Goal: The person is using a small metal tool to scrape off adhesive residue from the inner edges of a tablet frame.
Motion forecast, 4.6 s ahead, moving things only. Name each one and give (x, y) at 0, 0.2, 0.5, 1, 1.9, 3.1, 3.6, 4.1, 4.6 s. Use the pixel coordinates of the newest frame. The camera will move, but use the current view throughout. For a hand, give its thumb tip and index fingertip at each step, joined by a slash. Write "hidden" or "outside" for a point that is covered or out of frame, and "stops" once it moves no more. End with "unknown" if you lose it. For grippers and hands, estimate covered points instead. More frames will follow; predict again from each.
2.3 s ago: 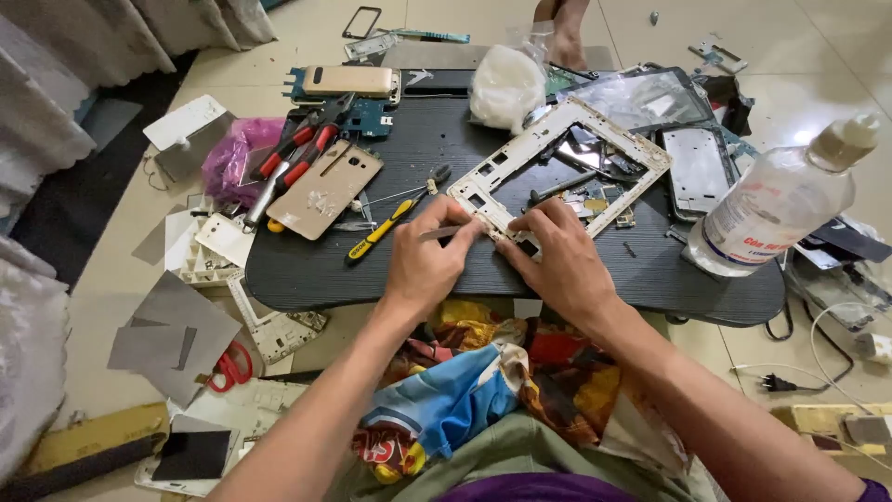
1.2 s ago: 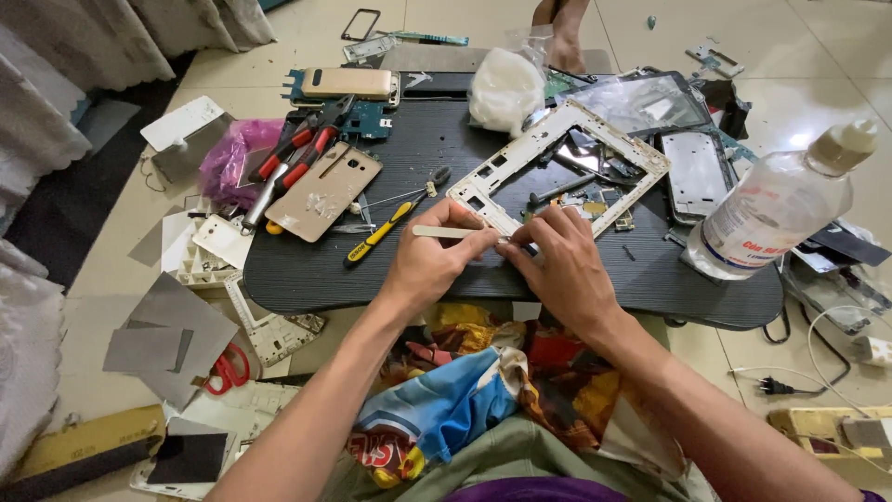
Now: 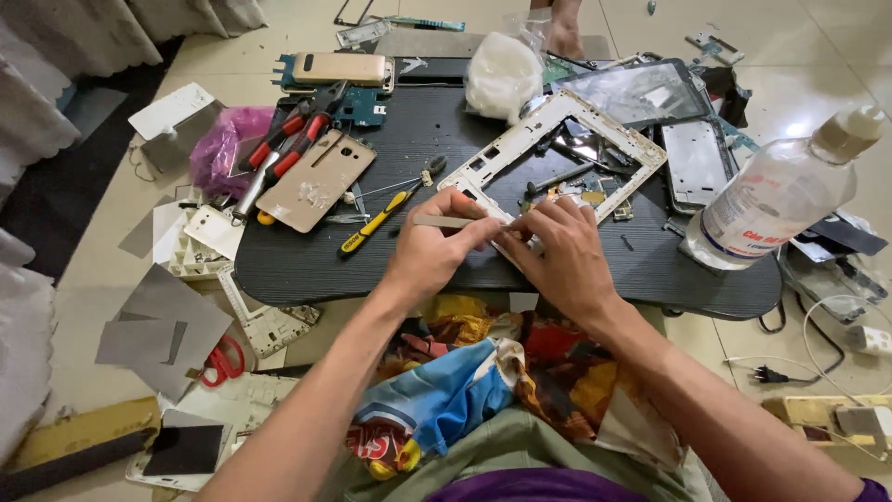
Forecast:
flat metal scraping tool: (452, 222) (448, 220) (450, 223) (448, 226) (475, 240) (467, 227) stops
left hand: (499, 225)/(488, 222) (498, 220)/(484, 215) (502, 224)/(486, 216) (502, 227)/(487, 221) (505, 239)/(497, 237) (512, 236)/(501, 233) stops
right hand: (499, 236)/(514, 232) (502, 232)/(515, 232) (504, 230)/(521, 235) (505, 234)/(521, 240) (506, 245)/(529, 230) (522, 241)/(524, 232) stops

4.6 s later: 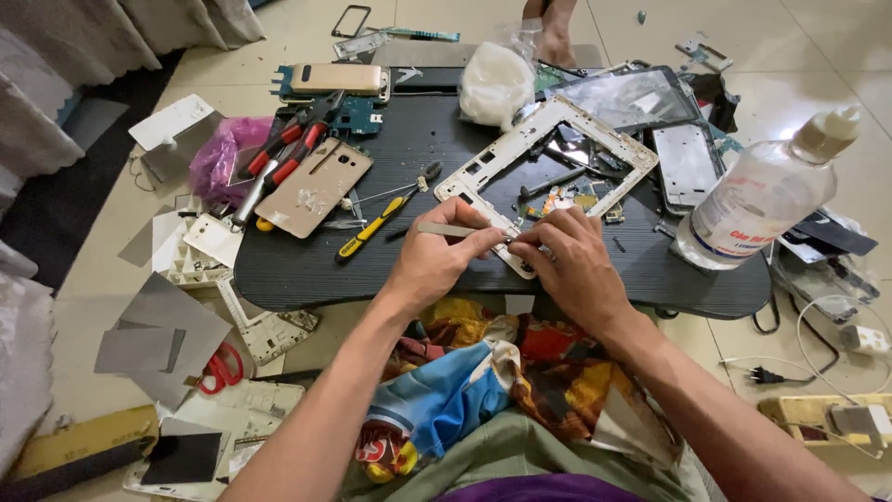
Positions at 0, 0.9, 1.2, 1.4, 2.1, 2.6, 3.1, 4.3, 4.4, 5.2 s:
flat metal scraping tool: (454, 230) (475, 252) (477, 253) (470, 245) (480, 245) (475, 234) (479, 241) (483, 246) (482, 241) (485, 258)
left hand: (504, 235)/(492, 232) (506, 248)/(499, 251) (507, 245)/(501, 247) (503, 243)/(497, 241) (509, 241)/(503, 244) (507, 227)/(502, 230) (515, 232)/(508, 233) (515, 236)/(506, 241) (513, 238)/(504, 239) (504, 250)/(501, 248)
right hand: (510, 247)/(519, 241) (505, 253)/(524, 234) (506, 251)/(527, 232) (508, 251)/(528, 230) (511, 251)/(530, 230) (510, 252)/(528, 230) (512, 258)/(533, 231) (504, 263)/(531, 240) (508, 262)/(533, 241) (512, 257)/(540, 247)

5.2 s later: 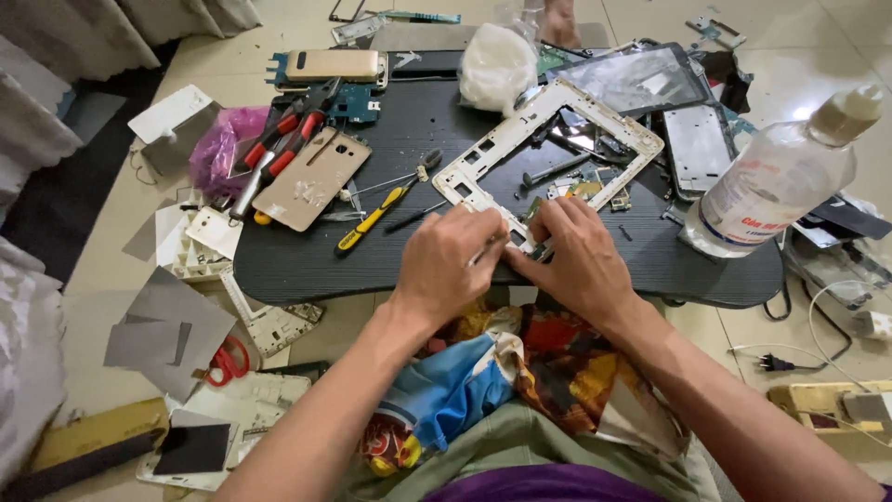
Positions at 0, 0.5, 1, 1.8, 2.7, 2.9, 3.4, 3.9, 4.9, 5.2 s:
flat metal scraping tool: (484, 251) (453, 218) (448, 217) (454, 219) (446, 213) (451, 214) (450, 214) (455, 216) (457, 220) (447, 216)
left hand: (503, 243)/(500, 241) (499, 218)/(484, 219) (505, 220)/(491, 218) (506, 228)/(496, 223) (501, 219)/(490, 216) (504, 224)/(494, 218) (505, 219)/(494, 218) (510, 225)/(496, 219) (508, 228)/(497, 221) (503, 220)/(490, 214)
right hand: (511, 249)/(540, 239) (505, 238)/(517, 210) (516, 234)/(521, 227) (511, 240)/(529, 232) stops

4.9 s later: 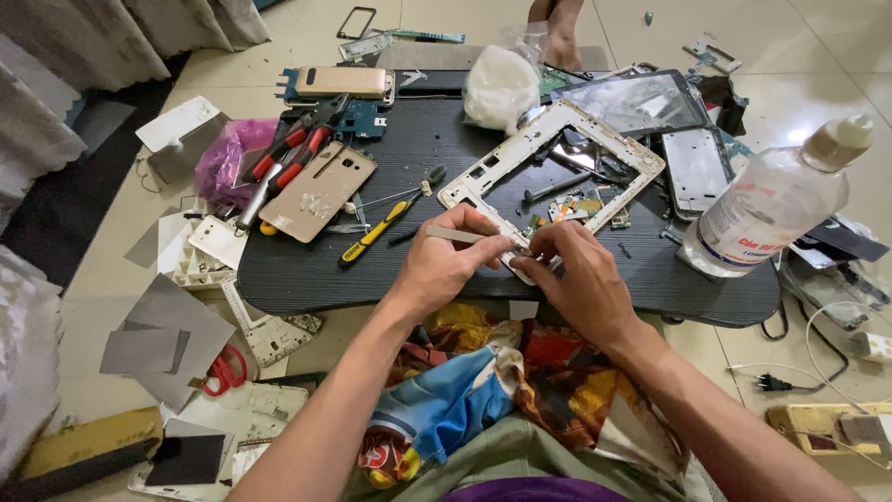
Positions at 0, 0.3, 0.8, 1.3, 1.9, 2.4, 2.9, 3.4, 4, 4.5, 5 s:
flat metal scraping tool: (461, 236) (452, 231) (449, 231) (448, 234) (433, 235) (443, 240) (441, 240) (437, 233) (436, 233) (446, 238) (452, 240)
left hand: (511, 245)/(501, 237) (507, 237)/(494, 230) (508, 235)/(492, 226) (501, 234)/(489, 230) (474, 233)/(468, 236) (481, 235)/(476, 237) (478, 237)/(475, 236) (476, 232)/(472, 230) (481, 240)/(477, 234) (493, 242)/(487, 240) (504, 251)/(494, 249)
right hand: (518, 260)/(534, 247) (512, 253)/(533, 247) (520, 246)/(529, 244) (513, 252)/(523, 239) (504, 258)/(518, 237) (506, 257)/(519, 237) (505, 257)/(518, 236) (506, 258)/(518, 237) (506, 259)/(518, 238) (507, 258)/(519, 236) (511, 259)/(522, 249)

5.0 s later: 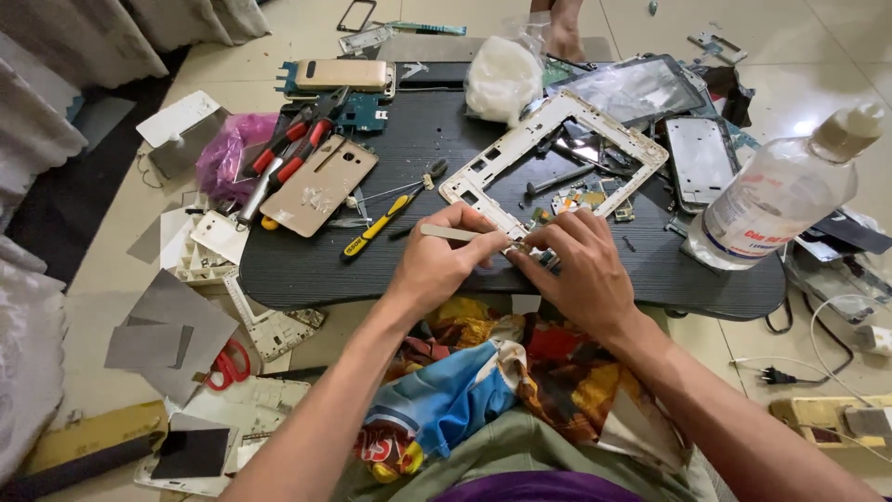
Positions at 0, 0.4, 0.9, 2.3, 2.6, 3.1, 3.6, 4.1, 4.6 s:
flat metal scraping tool: (456, 233) (455, 233) (436, 224) (452, 238) (455, 236) (471, 242) (479, 238) (478, 239) (487, 246)
left hand: (508, 244)/(498, 241) (514, 240)/(499, 231) (489, 224)/(477, 223) (485, 230)/(483, 232) (499, 233)/(491, 235) (508, 239)/(501, 240) (514, 231)/(509, 234) (513, 232)/(508, 233) (521, 241)/(514, 244)
right hand: (515, 252)/(526, 242) (517, 244)/(527, 240) (507, 254)/(525, 226) (510, 255)/(522, 230) (510, 253)/(524, 226) (511, 255)/(533, 214) (511, 255)/(533, 219) (513, 255)/(534, 223) (516, 255)/(535, 227)

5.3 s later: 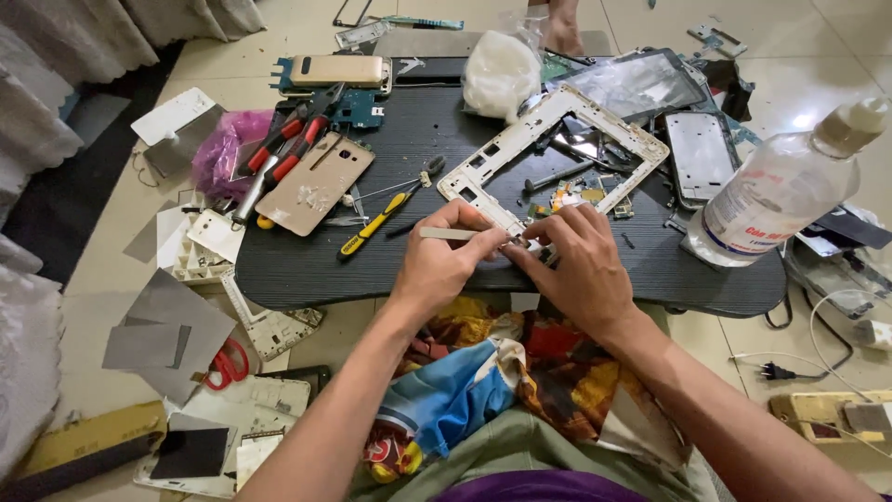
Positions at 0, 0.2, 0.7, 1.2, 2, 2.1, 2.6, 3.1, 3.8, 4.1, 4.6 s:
flat metal scraping tool: (454, 234) (453, 231) (442, 224) (449, 226) (439, 238) (445, 243) (432, 239) (441, 243) stops
left hand: (505, 238)/(496, 238) (505, 233)/(495, 232) (500, 220)/(485, 216) (509, 228)/(493, 221) (467, 229)/(467, 228) (475, 232)/(475, 232) (468, 225)/(464, 229) (477, 233)/(472, 238) stops

